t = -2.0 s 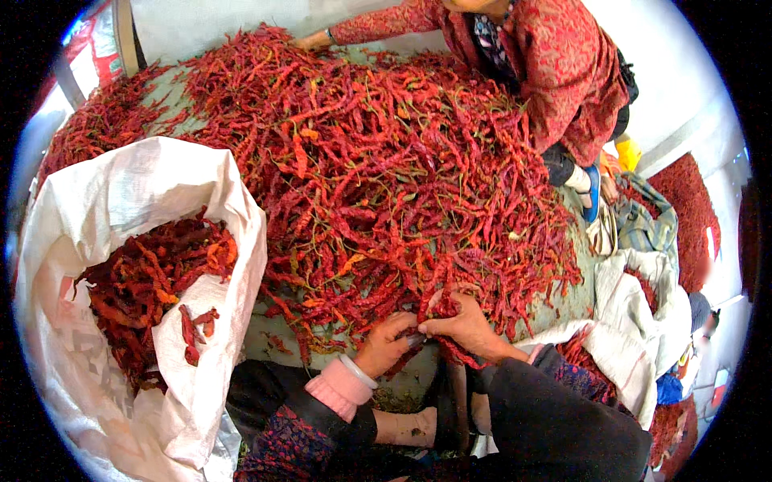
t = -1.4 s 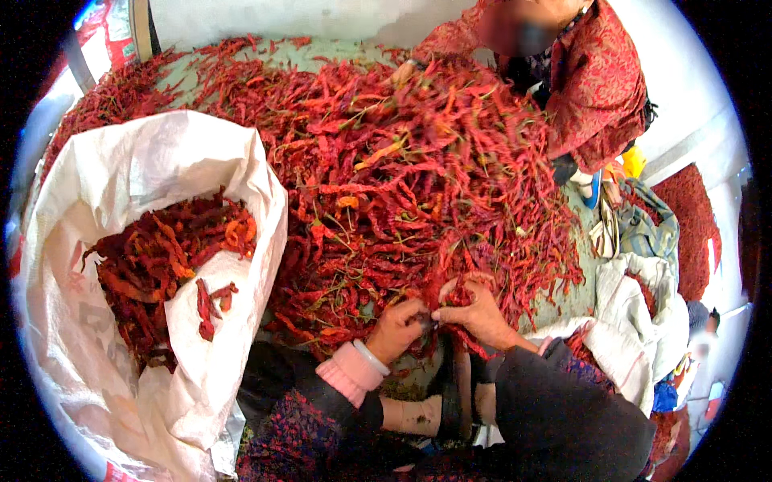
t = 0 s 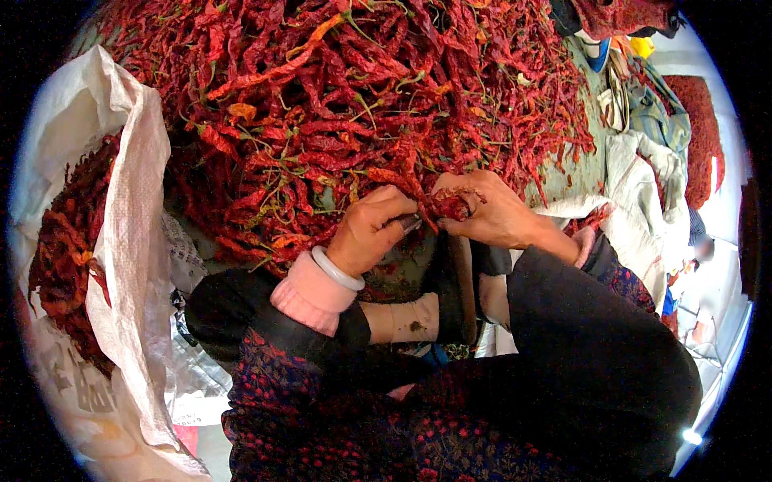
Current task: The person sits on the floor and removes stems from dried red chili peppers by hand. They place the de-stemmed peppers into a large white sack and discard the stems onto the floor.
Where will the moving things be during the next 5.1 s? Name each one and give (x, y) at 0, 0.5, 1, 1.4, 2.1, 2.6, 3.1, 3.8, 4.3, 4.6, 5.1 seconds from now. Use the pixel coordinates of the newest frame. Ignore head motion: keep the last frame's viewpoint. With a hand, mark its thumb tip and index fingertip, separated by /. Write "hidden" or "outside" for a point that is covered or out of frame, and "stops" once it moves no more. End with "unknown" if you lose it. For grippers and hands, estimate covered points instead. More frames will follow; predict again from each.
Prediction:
bunch of dried red chili peppers: (454, 206) (475, 217) (500, 212) (563, 170) (583, 241) (600, 243) (571, 243) (589, 240) (596, 244) (598, 255) (582, 299)
left hand: (405, 223)/(414, 211) (394, 198)/(408, 184) (392, 215)/(408, 195) (370, 207)/(389, 193) (376, 221)/(400, 213) (292, 337)/(295, 319) (232, 388)/(215, 375) (238, 337)/(223, 322) (238, 347)/(223, 335) (229, 367)/(215, 357) (233, 372)/(219, 362)
right hand: (444, 223)/(434, 197) (447, 201)/(449, 199) (471, 197)/(473, 191) (541, 171)/(541, 151) (554, 236)/(560, 216) (574, 247)/(580, 229) (534, 254)/(544, 237) (555, 249)/(561, 233) (561, 255)/(568, 236) (561, 258)/(572, 254) (554, 310)/(561, 290)

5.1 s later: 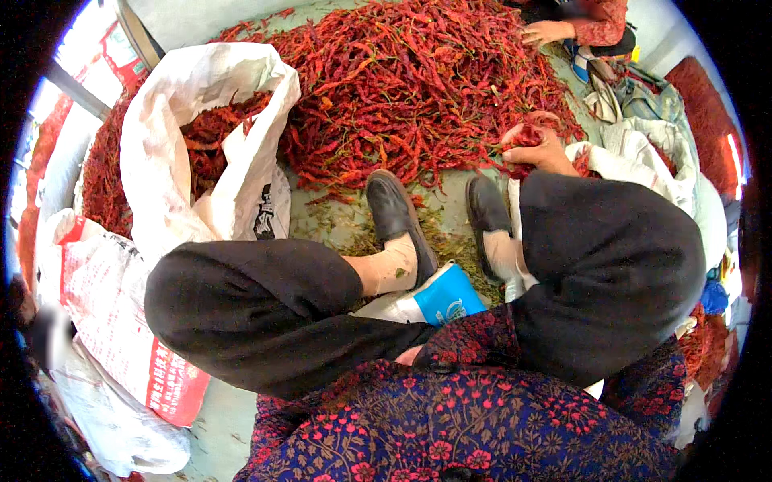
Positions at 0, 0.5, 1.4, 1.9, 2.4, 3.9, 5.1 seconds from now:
bunch of dried red chili peppers: (525, 145) (462, 205) (458, 228) (457, 233) (465, 233) stops
left hand: (277, 327)/(268, 316) (253, 330)/(245, 320) (433, 223)/(446, 199) (427, 229)/(427, 227) (435, 228)/(431, 228) (435, 225)/(429, 224) (431, 261)/(439, 252)
right hand: (507, 156)/(506, 144) (443, 188)/(441, 184) (440, 217)/(434, 215) (441, 228)/(437, 225) (447, 225)/(448, 224) (445, 227)/(445, 229) (455, 214)/(450, 211)

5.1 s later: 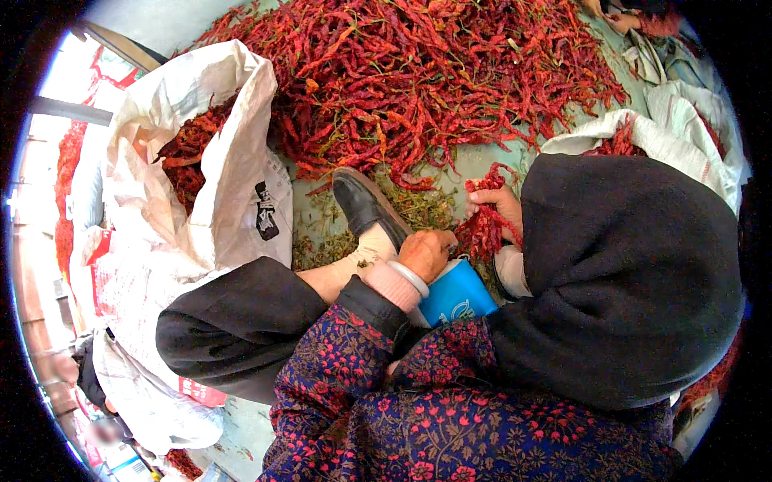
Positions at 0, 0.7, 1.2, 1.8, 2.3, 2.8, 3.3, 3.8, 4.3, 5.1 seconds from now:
left hand: (443, 252)/(454, 241) (406, 189)/(406, 188) (420, 197)/(432, 178) (422, 189)/(431, 173) (430, 192)/(435, 182) (458, 223)/(469, 212) (444, 192)/(465, 178) (451, 191)/(459, 180) (452, 191)/(460, 182) (441, 186)/(451, 185)
right hand: (472, 196)/(468, 192) (462, 207)/(456, 207) (471, 195)/(466, 192) (469, 191)/(460, 188) (471, 189)/(459, 184) (468, 191)/(460, 190) (472, 190)/(472, 197) (476, 190)/(469, 190) (477, 194)/(468, 192) (477, 200)/(462, 193)

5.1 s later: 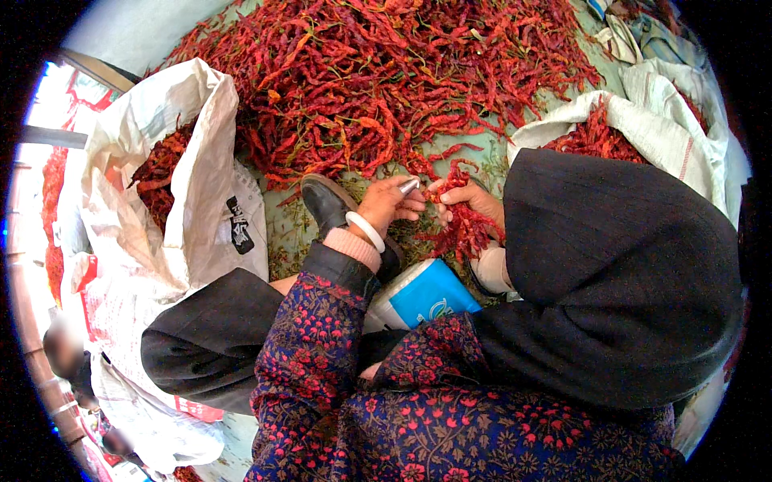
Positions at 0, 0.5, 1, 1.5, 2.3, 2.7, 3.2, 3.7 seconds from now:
bunch of dried red chili peppers: (460, 217) (456, 214) (458, 218) (453, 221) (444, 220) (446, 219) (445, 218) (452, 146)
left hand: (408, 186)/(420, 183) (412, 184)/(418, 178) (407, 187)/(417, 176) (413, 205)/(417, 200) (414, 191)/(410, 192) (406, 192)/(414, 195) (404, 182)/(414, 181) (389, 201)/(399, 195)
right hand: (446, 197)/(431, 191) (441, 194)/(430, 192) (435, 195)/(430, 194) (428, 199)/(431, 203) (427, 191)/(430, 201) (426, 189)/(427, 198) (428, 189)/(430, 193) (438, 120)/(439, 122)

